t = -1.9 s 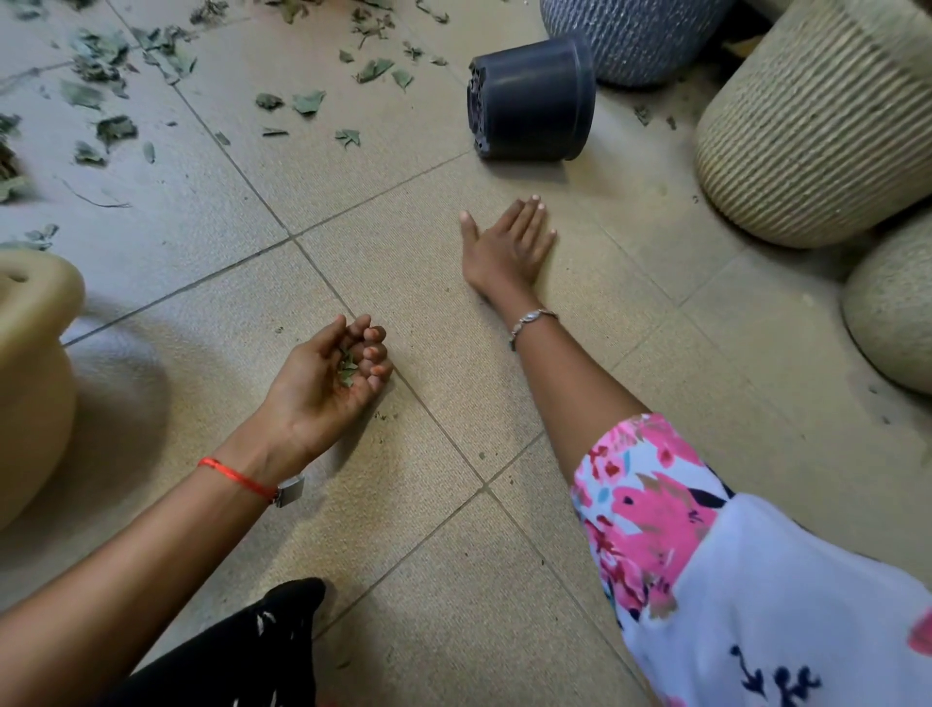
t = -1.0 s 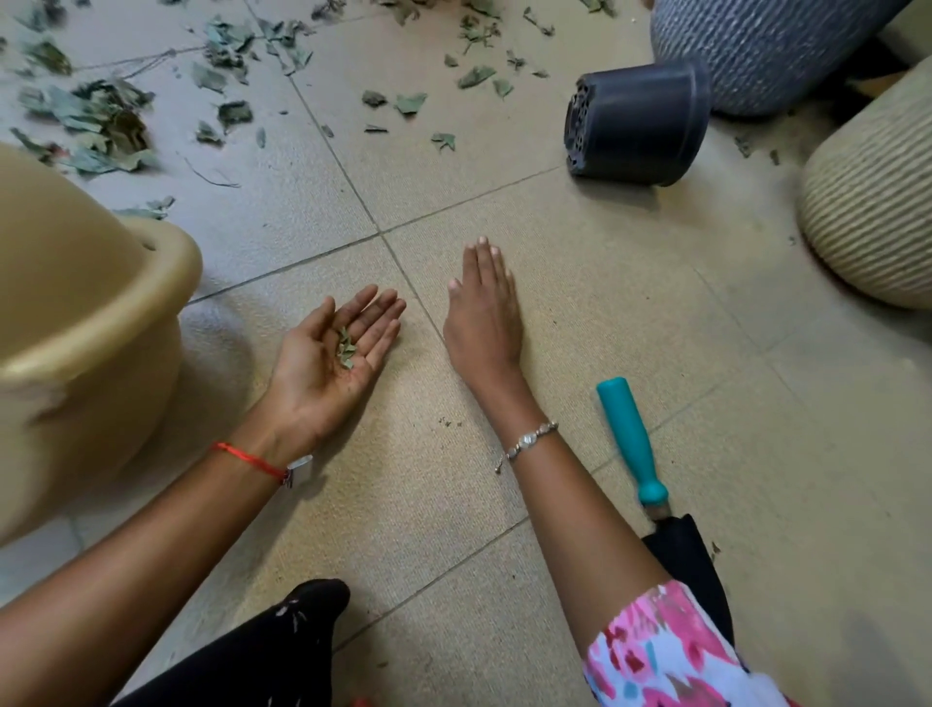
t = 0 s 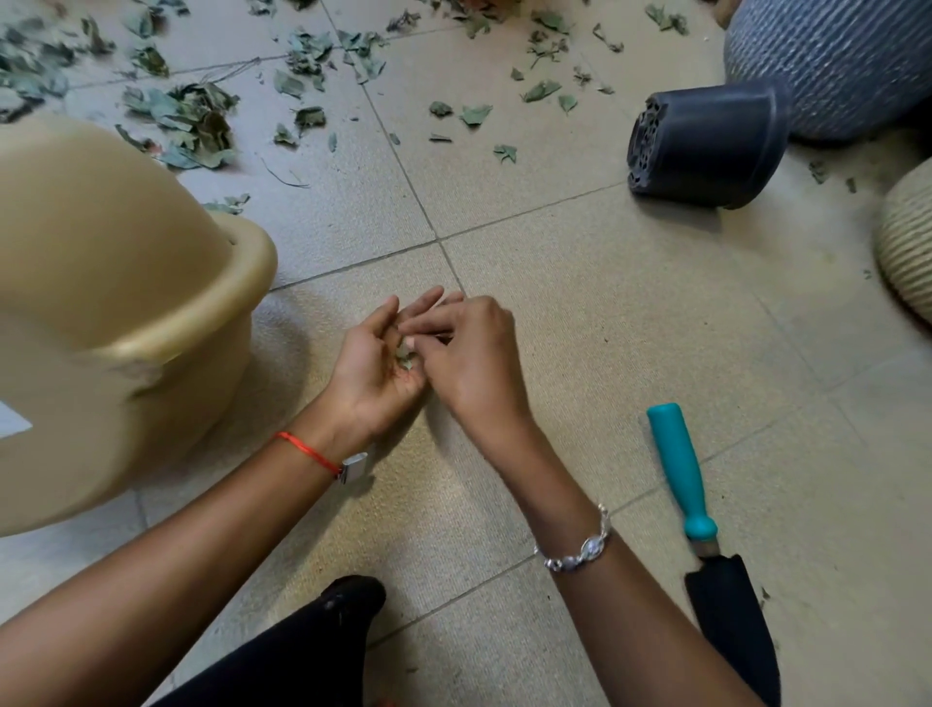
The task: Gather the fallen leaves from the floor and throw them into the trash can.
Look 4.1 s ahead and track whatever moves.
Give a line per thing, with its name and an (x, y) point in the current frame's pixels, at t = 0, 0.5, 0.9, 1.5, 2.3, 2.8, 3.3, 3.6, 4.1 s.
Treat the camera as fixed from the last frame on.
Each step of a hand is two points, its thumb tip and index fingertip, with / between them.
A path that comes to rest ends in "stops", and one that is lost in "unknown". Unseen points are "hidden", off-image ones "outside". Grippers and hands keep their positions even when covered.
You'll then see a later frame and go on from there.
handful of dry green leaves: (405, 354) (388, 318) hidden hidden hidden hidden outside outside (475, 1)
left hand: (404, 299)/(449, 294) (389, 260)/(410, 258) (420, 237)/(403, 272) (454, 89)/(404, 99) outside outside (484, 22)/(470, 41) (488, 27)/(469, 54) outside
right hand: (414, 334)/(399, 321) (508, 244)/(496, 232) (503, 199)/(502, 185) (491, 230)/(515, 210) outside (571, 13)/(616, 23) (560, 38)/(612, 41) outside outside/(483, 4)

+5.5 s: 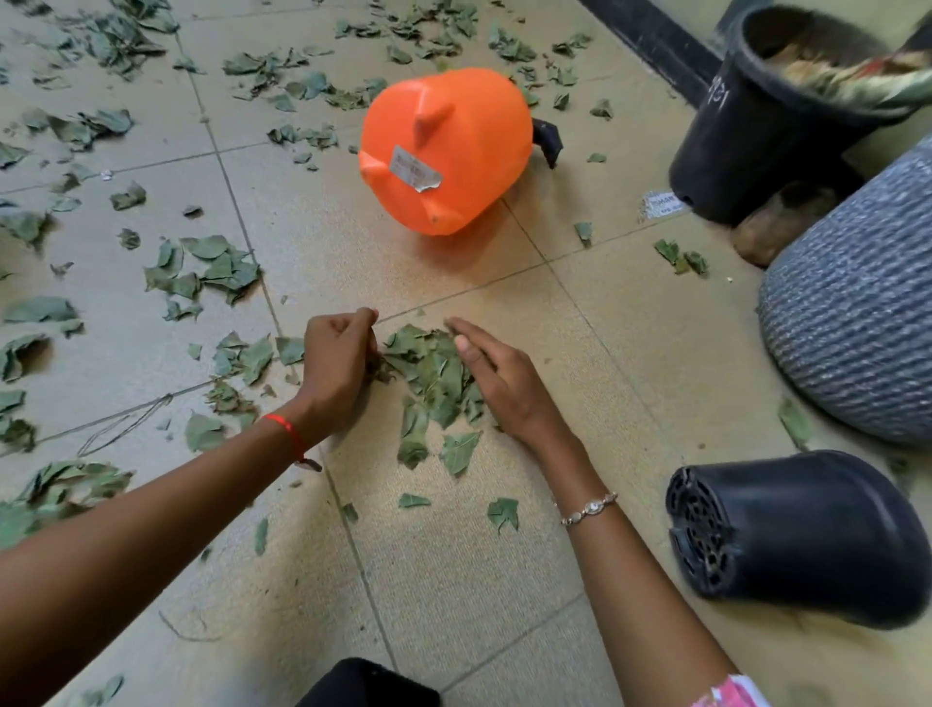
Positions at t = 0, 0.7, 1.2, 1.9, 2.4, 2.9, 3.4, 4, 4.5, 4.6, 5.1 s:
handful of dry green leaves: (433, 372) (469, 372) (469, 372) (469, 372) (469, 372) (469, 372) (469, 372) (469, 372) (469, 372) (458, 380) (434, 370)
left hand: (372, 307)/(374, 348) (501, 257)/(487, 295) (502, 260)/(483, 291) (626, 344)/(598, 380) (687, 401)/(654, 425) (643, 383)/(615, 410) (638, 381)/(610, 411) (479, 367)/(502, 366) (384, 357)/(371, 379) (369, 356)/(357, 376) (401, 319)/(398, 339)
right hand: (457, 338)/(449, 312) (682, 235)/(723, 237) (548, 235)/(556, 224) (814, 326)/(792, 328) (884, 472)/(890, 455) (829, 447)/(822, 406) (817, 452)/(812, 440) (498, 385)/(473, 360) (431, 480)/(521, 420) (384, 482)/(483, 403) (444, 356)/(459, 321)

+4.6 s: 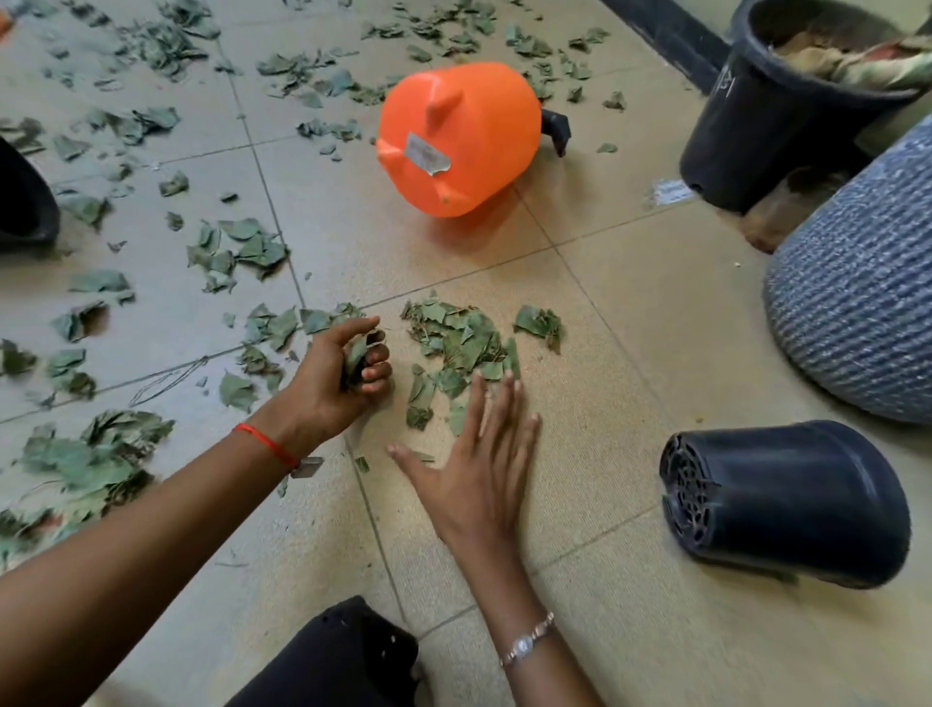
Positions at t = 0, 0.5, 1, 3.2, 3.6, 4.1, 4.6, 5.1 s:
handful of dry green leaves: (460, 347) (440, 341) (445, 363) (335, 357) (256, 351) (165, 357) (151, 373) (200, 367)
left hand: (380, 325)/(368, 341) (411, 293)/(407, 310) (430, 297)/(435, 286) (320, 291)/(329, 286) (238, 282)/(247, 272) (141, 282)/(152, 274) (134, 304)/(143, 295) (183, 303)/(196, 287)
right hand: (390, 437)/(485, 372) (449, 326)/(466, 298) (481, 303)/(467, 277) (426, 290)/(439, 270) (307, 475)/(376, 354) (249, 331)/(251, 288) (163, 514)/(197, 394) (330, 329)/(347, 298)

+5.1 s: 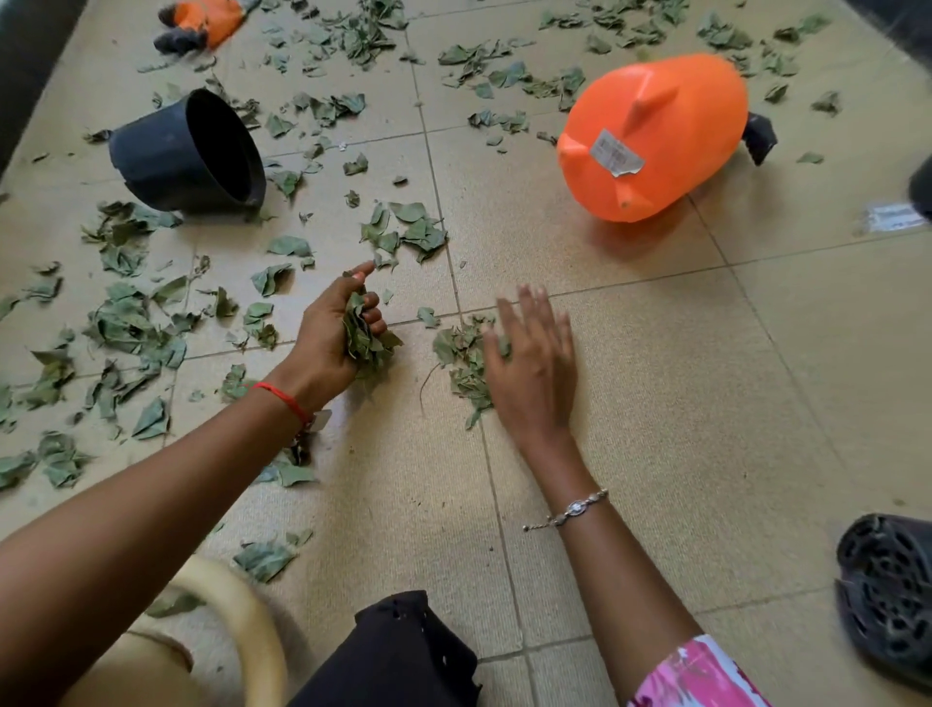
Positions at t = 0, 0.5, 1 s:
handful of dry green leaves: (366, 338) (424, 337) (448, 356)
left hand: (362, 278)/(375, 265) (420, 298)/(435, 284) (444, 325)/(461, 313)
right hand: (488, 322)/(503, 293) (438, 332)/(430, 305) (467, 352)/(504, 326)

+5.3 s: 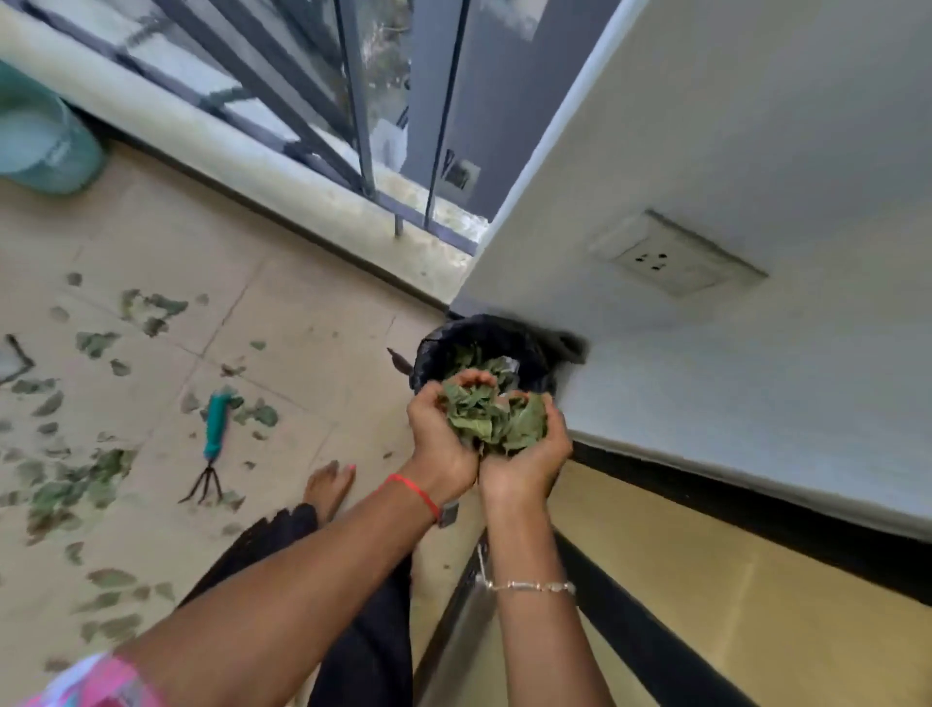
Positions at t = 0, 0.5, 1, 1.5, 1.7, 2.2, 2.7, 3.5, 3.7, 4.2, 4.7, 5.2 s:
handful of dry green leaves: (492, 414) (485, 388) (449, 380) hidden hidden hidden hidden hidden hidden hidden hidden hidden
left hand: (462, 387)/(483, 384) (490, 364)/(475, 356) (378, 416)/(374, 360) outside outside outside outside outside outside outside outside outside

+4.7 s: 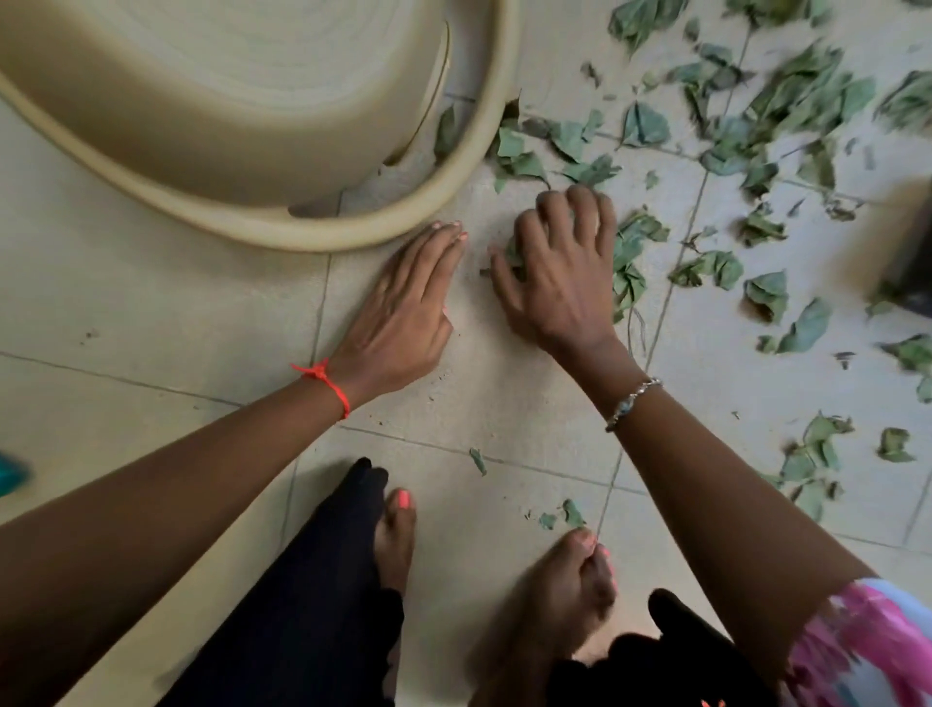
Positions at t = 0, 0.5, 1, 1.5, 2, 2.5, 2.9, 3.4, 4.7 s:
pile of dry green leaves: (604, 259) (574, 235) (574, 235) (561, 270) (576, 275) (551, 303) (576, 284) (582, 282) (683, 192)
left hand: (439, 307)/(455, 235) (464, 287)/(472, 230) (467, 287)/(477, 234) (470, 287)/(475, 216) (469, 287)/(466, 206) (459, 279)/(468, 208) (462, 289)/(477, 216) (463, 283)/(478, 216) (736, 30)/outside
right hand: (502, 241)/(532, 229) (433, 119)/(469, 110) (569, 112)/(557, 91) (492, 162)/(524, 96) (465, 218)/(508, 150) (550, 252)/(540, 230) (478, 305)/(545, 233) (435, 437)/(461, 350) (864, 110)/(924, 82)

